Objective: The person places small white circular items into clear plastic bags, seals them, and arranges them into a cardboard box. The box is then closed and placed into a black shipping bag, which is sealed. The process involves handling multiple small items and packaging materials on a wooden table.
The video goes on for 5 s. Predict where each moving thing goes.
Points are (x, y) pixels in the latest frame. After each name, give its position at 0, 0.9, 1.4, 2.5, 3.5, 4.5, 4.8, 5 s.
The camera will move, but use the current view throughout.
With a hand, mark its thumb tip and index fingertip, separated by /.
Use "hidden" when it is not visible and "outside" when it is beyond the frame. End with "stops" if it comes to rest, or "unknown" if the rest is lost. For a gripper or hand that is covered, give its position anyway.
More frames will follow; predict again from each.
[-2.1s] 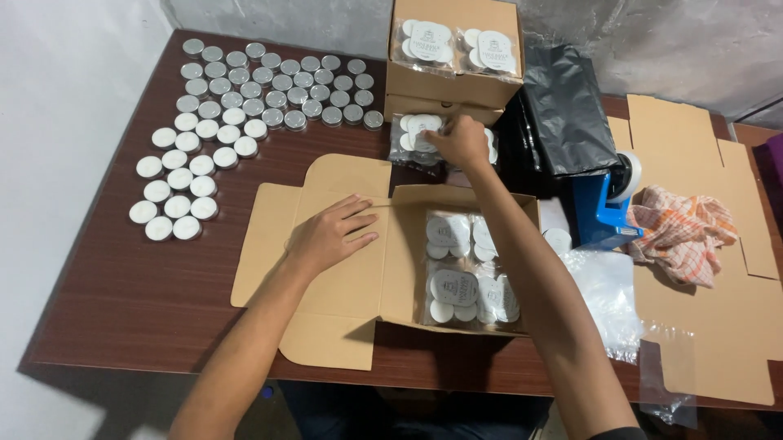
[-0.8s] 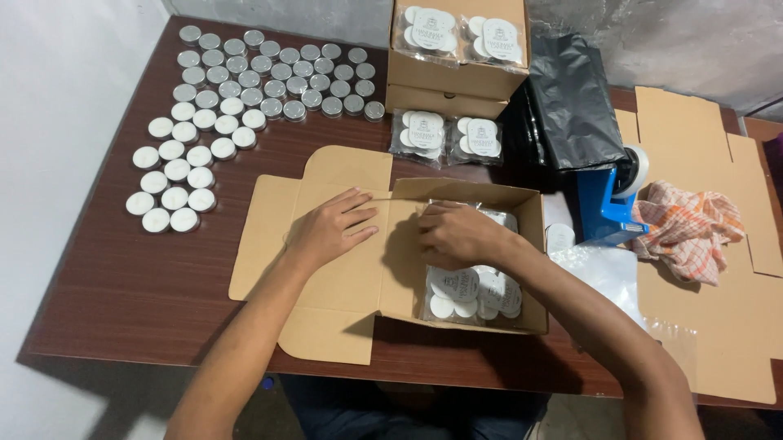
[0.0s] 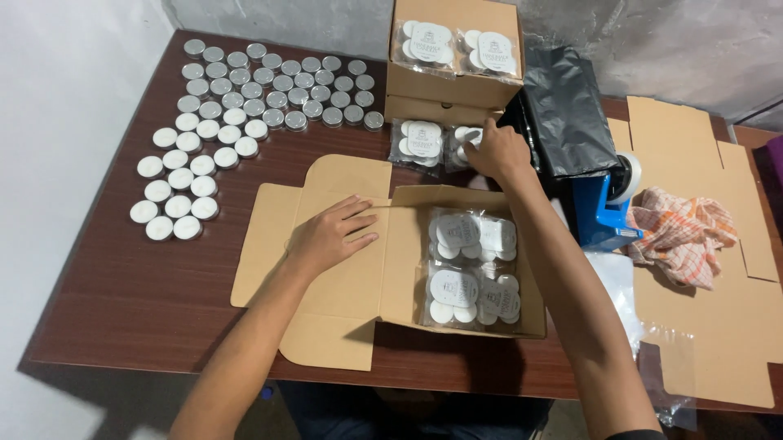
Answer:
clear packet of white tealights: (470, 144) (494, 171) (500, 293) stops
clear packet of white tealights: (418, 142) (418, 142) (418, 142) (418, 142) (431, 138) (495, 244) stops
right hand: (467, 145)/(489, 134) (514, 180)/(500, 141) (510, 297)/(478, 262) (476, 215)/(481, 203) (446, 131)/(461, 124) (493, 231)/(480, 206) (477, 251)/(478, 226) (468, 255)/(481, 222)

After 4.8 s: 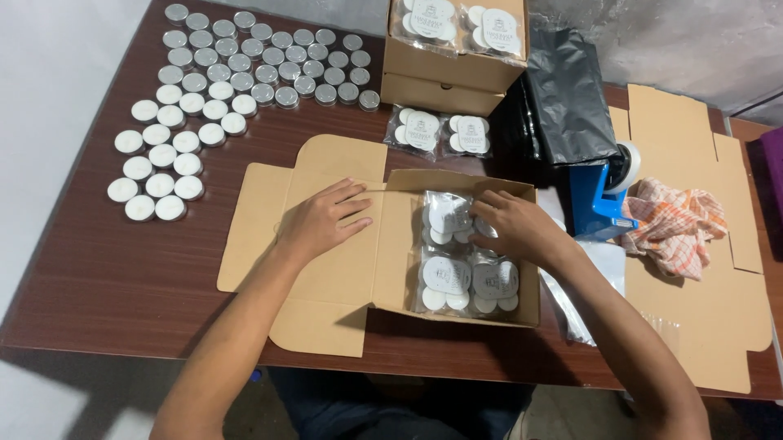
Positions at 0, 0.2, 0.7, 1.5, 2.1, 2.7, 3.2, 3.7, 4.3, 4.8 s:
clear packet of white tealights: (467, 133) (467, 133) (467, 133) (463, 130) (487, 209) (495, 282) stops
clear packet of white tealights: (416, 130) (416, 130) (416, 130) (416, 130) (416, 130) (416, 130) (416, 130) (409, 128) (497, 183) (501, 223)
right hand: (472, 238)/(474, 212) (463, 242)/(477, 209) (424, 240)/(427, 227) (445, 144)/(482, 117) (495, 243)/(471, 179) (486, 298)/(472, 283) (454, 210)/(451, 195) (404, 135)/(441, 117) (511, 165)/(490, 154) (500, 208)/(489, 201)

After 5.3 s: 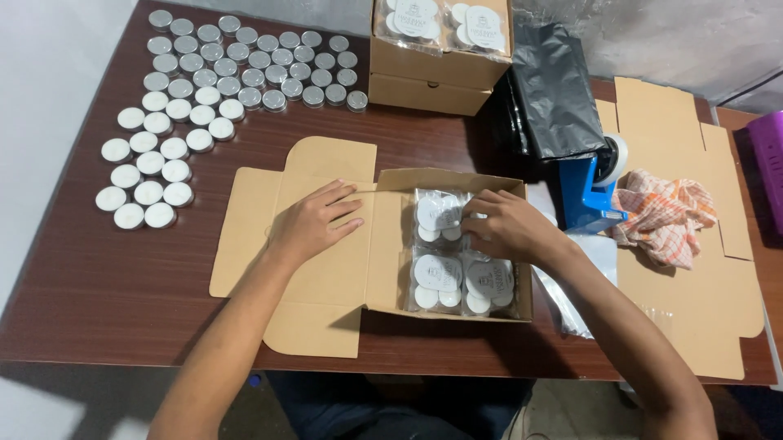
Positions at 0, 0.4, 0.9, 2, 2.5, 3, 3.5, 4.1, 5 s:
clear packet of white tealights: (486, 226) (532, 318) stops
brown cardboard box with hinged lid: (448, 247) (450, 246) (443, 279) (442, 292) (447, 294) (440, 305) (431, 304) (433, 280) (432, 276)
left hand: (359, 224)/(360, 207) (359, 223)/(359, 204) (261, 270)/(246, 263) (396, 369)/(349, 335) (410, 363)/(360, 314) (368, 328)/(355, 289) (346, 304)/(362, 285) (366, 234)/(368, 235) (362, 214)/(316, 192)
right hand: (469, 236)/(465, 230) (476, 198)/(474, 184) (488, 227)/(487, 220) (394, 180)/(398, 187) (414, 170)/(401, 167) (434, 174)/(433, 180) (461, 185)/(454, 177) (498, 191)/(497, 175) (520, 212)/(510, 199)

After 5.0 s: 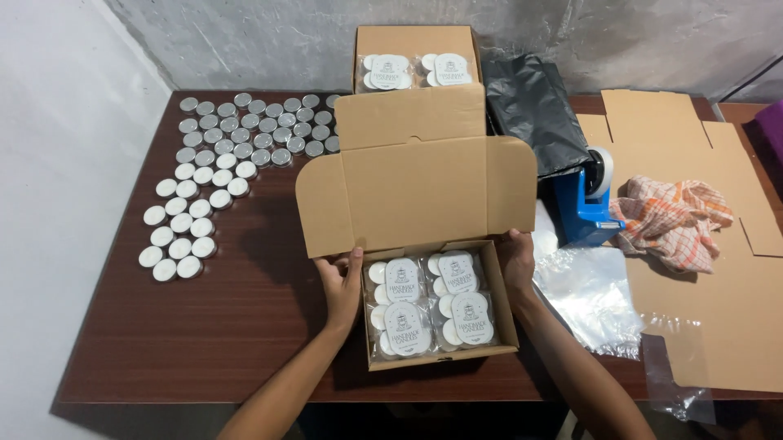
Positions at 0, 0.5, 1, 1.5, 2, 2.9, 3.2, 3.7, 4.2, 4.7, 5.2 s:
brown cardboard box with hinged lid: (433, 301) (437, 303) (437, 294) (442, 295) (443, 301) (450, 312) (445, 303) (443, 301) (443, 296) stops
left hand: (362, 247)/(320, 231) (367, 244)/(359, 229) (369, 258)/(363, 238) (369, 291)/(368, 278) (383, 303)/(379, 279) (390, 410)/(399, 349) (388, 349)/(383, 326) (385, 353)/(385, 340) (391, 360)/(390, 348) (404, 348)/(410, 343) (406, 350)/(409, 348)
right hand: (514, 231)/(503, 219) (509, 251)/(502, 238) (509, 253)/(501, 247) (519, 278)/(502, 261) (502, 294)/(496, 285) (533, 416)/(502, 345) (504, 351)/(516, 319) (504, 351)/(505, 335) (477, 356)/(490, 337) (470, 359)/(482, 336) (477, 350)/(478, 338)

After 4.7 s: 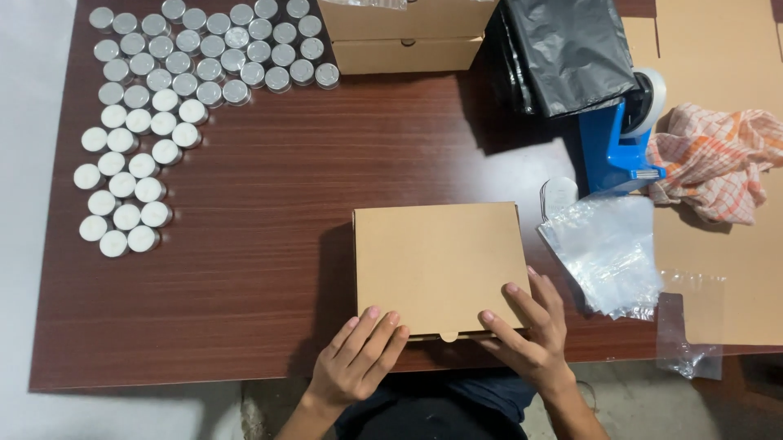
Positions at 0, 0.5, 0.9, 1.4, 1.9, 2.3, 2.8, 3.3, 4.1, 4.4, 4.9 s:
brown cardboard box with hinged lid: (440, 271) (439, 272) (439, 265) (430, 178) (431, 122) (431, 115) (434, 118) stops
black plastic shipping bag: (569, 49) (569, 49) (569, 49) (569, 49) (569, 49) (569, 49) (574, 8) (656, 140) (453, 343) (356, 287) (372, 294)
left hand: (397, 327)/(405, 327) (400, 331)/(403, 330) (394, 332)/(373, 307) (380, 242)/(367, 212) (382, 180)/(368, 150) (383, 174)/(369, 143) (384, 180)/(354, 136) (380, 224)/(363, 196) (337, 263)/(347, 278) (231, 237)/(236, 235) (243, 290)/(173, 269)
right hand: (471, 336)/(486, 314) (480, 324)/(482, 316) (486, 316)/(491, 296) (480, 233)/(477, 196) (476, 183)/(476, 139) (492, 168)/(498, 122) (559, 90)/(567, 84) outside (609, 191)/(514, 180) (460, 315)/(468, 231) (490, 241)/(485, 214)

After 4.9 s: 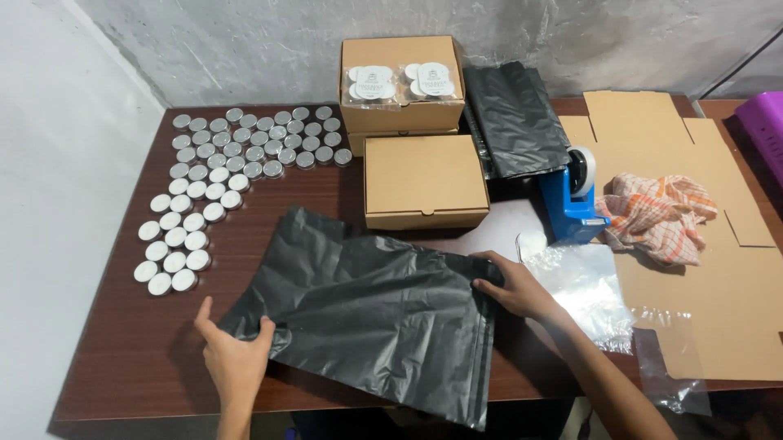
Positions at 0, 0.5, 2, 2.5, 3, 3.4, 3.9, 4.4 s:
brown cardboard box with hinged lid: (425, 181) (425, 180) (424, 199) (447, 190) (550, 251) (529, 322) (493, 354) (487, 321)
black plastic shipping bag: (373, 315) (372, 313) (361, 307) (369, 305) (365, 267) (356, 255) (362, 247) (354, 249)
left hand: (264, 320)/(209, 299) (346, 319)/(328, 279) (329, 306)/(329, 271) (338, 298)/(345, 267) (388, 292)/(385, 265) (412, 313)/(404, 320) (393, 294)/(394, 287) (410, 307)/(409, 294)
right hand: (475, 282)/(470, 261) (469, 240)/(473, 194) (435, 268)/(472, 185) (461, 254)/(487, 194) (573, 341)/(607, 264) (579, 420)/(584, 330) (559, 432)/(542, 343) (524, 401)/(540, 325)

